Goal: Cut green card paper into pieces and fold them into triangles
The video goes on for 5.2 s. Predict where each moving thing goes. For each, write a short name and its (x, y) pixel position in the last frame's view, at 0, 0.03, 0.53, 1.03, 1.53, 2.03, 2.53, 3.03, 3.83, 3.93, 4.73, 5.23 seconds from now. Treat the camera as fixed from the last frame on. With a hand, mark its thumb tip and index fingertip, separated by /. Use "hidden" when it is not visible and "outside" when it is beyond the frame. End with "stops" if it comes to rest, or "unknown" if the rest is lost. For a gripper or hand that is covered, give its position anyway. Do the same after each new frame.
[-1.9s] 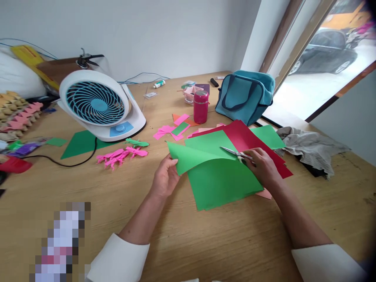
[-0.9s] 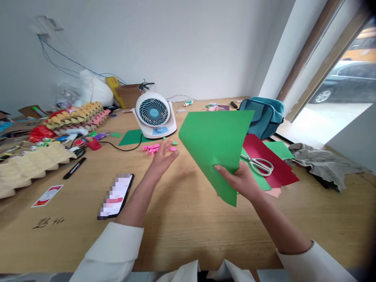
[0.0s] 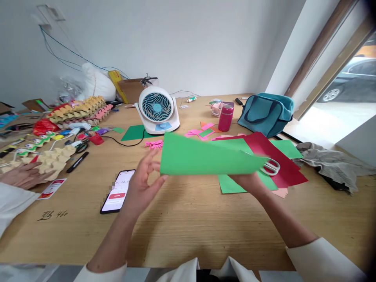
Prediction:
light green card sheet: (206, 157) (205, 162) (195, 186) (193, 181) (196, 178) (197, 185) (197, 183) (198, 187) stops
left hand: (169, 176)/(158, 151) (169, 182)/(160, 158) (176, 212)/(181, 210) (172, 174)/(169, 171) (193, 165)/(192, 167) (195, 173)/(189, 170) (189, 171)/(187, 171) (194, 176)/(189, 171) (194, 175)/(192, 175) (195, 174)/(193, 176) (199, 174)/(192, 179) (199, 174)/(191, 179)
right hand: (223, 170)/(220, 167) (222, 176)/(219, 172) (220, 204)/(220, 202) (211, 180)/(225, 179) (216, 172)/(225, 176) (216, 173)/(220, 176) (215, 171)/(217, 173) (215, 175)/(217, 172) (215, 175)/(216, 171) (215, 172)/(216, 166) (212, 169)/(213, 174) (213, 170)/(212, 172)

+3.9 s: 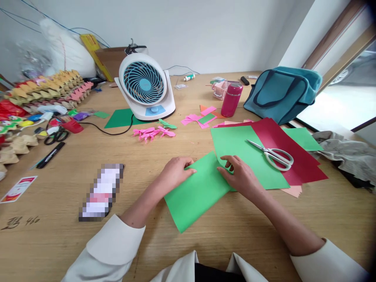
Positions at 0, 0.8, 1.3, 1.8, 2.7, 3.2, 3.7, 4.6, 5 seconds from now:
light green card sheet: (197, 190) (199, 194) (198, 194) (198, 199) (197, 200) (205, 183) (213, 170) (213, 170) (210, 171)
left hand: (195, 171)/(192, 173) (200, 175)/(192, 180) (200, 174)/(191, 180) (201, 179)/(190, 183) (198, 179)/(192, 185) (191, 170)/(184, 173) (192, 154)/(186, 158) (192, 154)/(184, 159) (189, 153)/(181, 158)
right hand: (219, 168)/(219, 160) (218, 168)/(217, 173) (218, 169)/(217, 171) (220, 165)/(221, 172) (218, 167)/(219, 172) (228, 158)/(230, 165) (241, 151)/(241, 156) (241, 151)/(240, 156) (239, 152)/(239, 159)

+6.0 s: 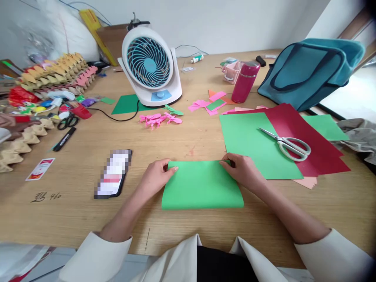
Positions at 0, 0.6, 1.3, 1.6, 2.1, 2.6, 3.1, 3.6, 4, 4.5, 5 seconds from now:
left hand: (178, 168)/(169, 174) (176, 170)/(174, 163) (200, 181)/(198, 178) (215, 192)/(204, 174) (216, 192)/(206, 178) (221, 208)/(207, 177) (213, 193)/(207, 178) (200, 181)/(201, 175) (202, 188)/(201, 177) (202, 196)/(203, 176) (202, 194)/(204, 178)
right hand: (222, 163)/(223, 166) (222, 164)/(222, 163) (219, 162)/(216, 168) (220, 164)/(214, 167) (210, 180)/(205, 179) (210, 177)/(203, 176) (209, 174)/(204, 172) (207, 176)/(206, 174) (204, 184)/(204, 174) (204, 194)/(203, 173) (205, 198)/(202, 172)

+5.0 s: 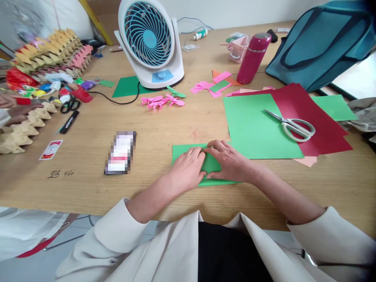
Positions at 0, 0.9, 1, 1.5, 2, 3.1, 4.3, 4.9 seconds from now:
left hand: (204, 172)/(206, 157) (209, 174)/(204, 151) (209, 176)/(204, 151) (215, 178)/(205, 151) (208, 172)/(203, 150) (211, 166)/(210, 147) (198, 174)/(198, 155) (195, 174)/(196, 155)
right hand: (207, 175)/(204, 152) (203, 144)/(202, 147) (204, 146)/(202, 148) (205, 146)/(202, 147) (206, 148)/(202, 149) (191, 158)/(196, 144) (201, 165)/(203, 150) (228, 171)/(232, 152)

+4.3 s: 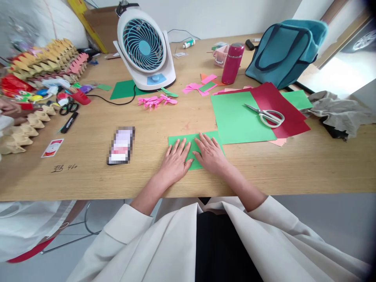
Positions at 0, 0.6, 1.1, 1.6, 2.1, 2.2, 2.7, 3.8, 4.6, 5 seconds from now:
light green card sheet: (194, 151) (197, 151) (196, 151) (196, 152) (192, 152) (192, 153) (195, 151) (198, 147) (205, 139) (197, 135)
left hand: (191, 159)/(190, 144) (189, 159)/(189, 143) (188, 159)/(189, 143) (202, 152)/(196, 137) (178, 158)/(172, 144) (173, 159)/(166, 145) (184, 152)/(182, 140) (195, 145)/(194, 130) (199, 133)/(200, 135) (194, 128)/(197, 127)
right hand: (193, 151)/(195, 139) (216, 154)/(219, 139) (208, 143)/(203, 131) (201, 144)/(199, 134) (202, 144)/(200, 134) (202, 144)/(200, 134) (207, 140)/(204, 129) (219, 156)/(211, 154) unknown

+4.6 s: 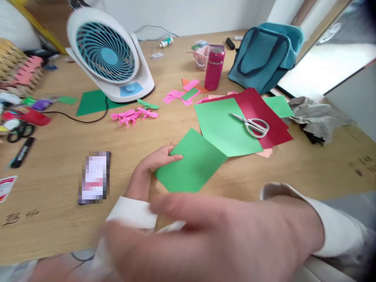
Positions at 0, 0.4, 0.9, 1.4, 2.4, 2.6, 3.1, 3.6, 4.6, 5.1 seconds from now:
light green card sheet: (192, 162) (183, 159) (180, 148) (180, 149) (183, 157) (185, 160) (192, 158) (205, 156) (170, 143) (172, 140)
left hand: (184, 158)/(186, 156) (178, 152)/(182, 147) (172, 144)/(178, 142) (173, 147)/(177, 145) (174, 151)/(180, 146) (176, 152)/(182, 147) (182, 151)/(189, 148) (196, 153)/(199, 152) (161, 148)/(163, 146) (163, 145)/(165, 143)

